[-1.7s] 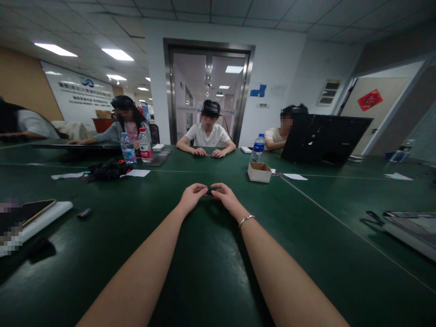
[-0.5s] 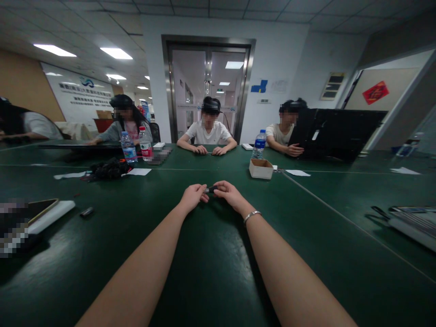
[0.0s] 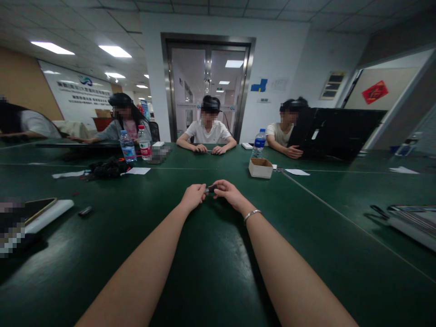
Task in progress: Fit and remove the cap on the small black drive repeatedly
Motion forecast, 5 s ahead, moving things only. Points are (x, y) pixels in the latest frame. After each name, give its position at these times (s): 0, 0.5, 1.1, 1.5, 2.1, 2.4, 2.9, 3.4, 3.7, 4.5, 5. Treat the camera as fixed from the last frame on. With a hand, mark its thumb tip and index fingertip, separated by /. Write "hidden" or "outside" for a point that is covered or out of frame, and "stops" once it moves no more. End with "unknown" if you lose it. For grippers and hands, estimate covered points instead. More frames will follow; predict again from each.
left hand: (206, 184)/(206, 195) (206, 183)/(206, 195) (208, 185)/(208, 193) (207, 183)/(208, 194) (212, 192)/(209, 190) (212, 191)/(210, 189) (212, 192)/(209, 188) (212, 192)/(209, 189) (210, 186)/(210, 193) stops

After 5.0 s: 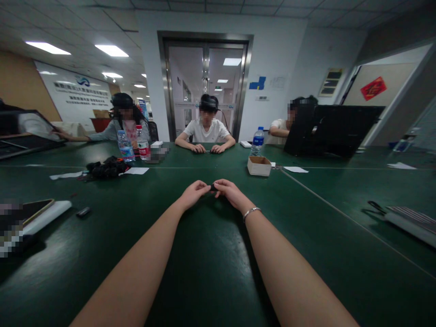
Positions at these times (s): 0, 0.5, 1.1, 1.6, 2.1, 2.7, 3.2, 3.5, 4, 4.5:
small black drive: (211, 188) (209, 188) (209, 188) (209, 188) (209, 191) (285, 190) (302, 192) (297, 192) (300, 193) hidden
left hand: (210, 185)/(209, 191) (207, 182)/(208, 192) (208, 183)/(209, 191) (207, 184)/(209, 192) (198, 185)/(197, 194) (99, 204)/(95, 195) (84, 211)/(75, 212) (83, 209)/(83, 210) (65, 224)/(71, 222) (75, 207)/(80, 213)
right hand: (212, 185)/(214, 185) (212, 185)/(214, 185) (213, 185)/(213, 185) (212, 187)/(214, 186) (210, 193)/(209, 193) (284, 186)/(281, 190) (290, 188)/(297, 190) (295, 185)/(290, 192) (301, 187)/(296, 194) (307, 192)/(309, 192)

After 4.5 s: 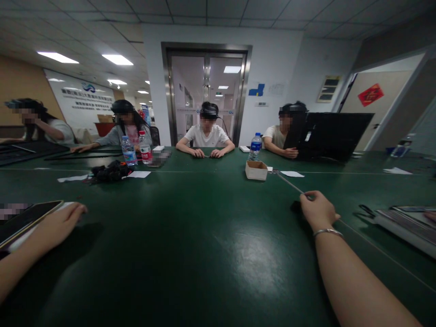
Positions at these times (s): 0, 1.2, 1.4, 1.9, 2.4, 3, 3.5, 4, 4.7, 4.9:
small black drive: hidden (196, 189) (194, 189) (202, 189) (206, 190) stops
left hand: (82, 207)/(86, 213) (196, 181)/(199, 187) (194, 181)/(197, 186) (210, 191)/(207, 187) (207, 190)/(207, 185) (205, 194)/(203, 187) (208, 194)/(206, 186) (206, 191)/(209, 187) (206, 190)/(206, 191) (206, 189)/(206, 193)
right hand: (300, 195)/(302, 196) (201, 207)/(194, 198) (198, 206)/(192, 198) (211, 197)/(210, 189) (211, 195)/(211, 189) (211, 195)/(210, 189) (212, 194)/(211, 188) stops

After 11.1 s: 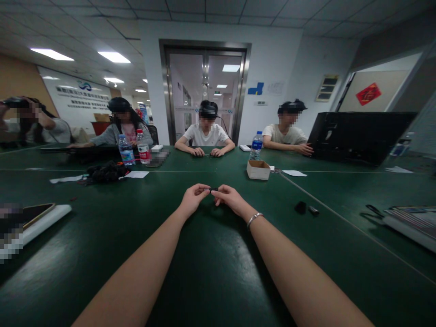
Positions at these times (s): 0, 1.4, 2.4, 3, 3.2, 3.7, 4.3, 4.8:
left hand: (211, 191)/(209, 188) (208, 186)/(206, 198) (208, 187)/(206, 199) (208, 187)/(206, 199) (210, 187)/(210, 192) (172, 188)/(173, 191) (79, 216)/(76, 223) (73, 220)/(71, 219)
right hand: (212, 191)/(216, 194) (212, 192)/(213, 188) (212, 193)/(212, 188) (212, 194)/(211, 190) (213, 192)/(212, 187) (208, 189)/(211, 183) (276, 185)/(280, 179) (276, 198)/(273, 198)

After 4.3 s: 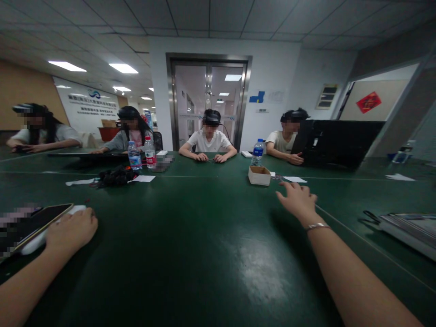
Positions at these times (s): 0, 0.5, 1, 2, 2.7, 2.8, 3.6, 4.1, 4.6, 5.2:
small black drive: hidden hidden (219, 198) (207, 201) (210, 192) (210, 192) (215, 194) stops
left hand: (96, 215)/(93, 222) (91, 218)/(87, 218) (114, 213)/(119, 206) (209, 201)/(209, 200) (211, 192)/(212, 190) (211, 192)/(210, 190) (215, 196)/(214, 192) (215, 194)/(215, 196) stops
right hand: (276, 191)/(280, 184) (277, 202)/(274, 203) (213, 204)/(217, 198) (215, 193)/(220, 192) (214, 193)/(217, 191) (213, 192)/(216, 193) (218, 190)/(216, 187) (218, 193)/(217, 188) (217, 194)/(217, 190) (216, 192)/(216, 192)

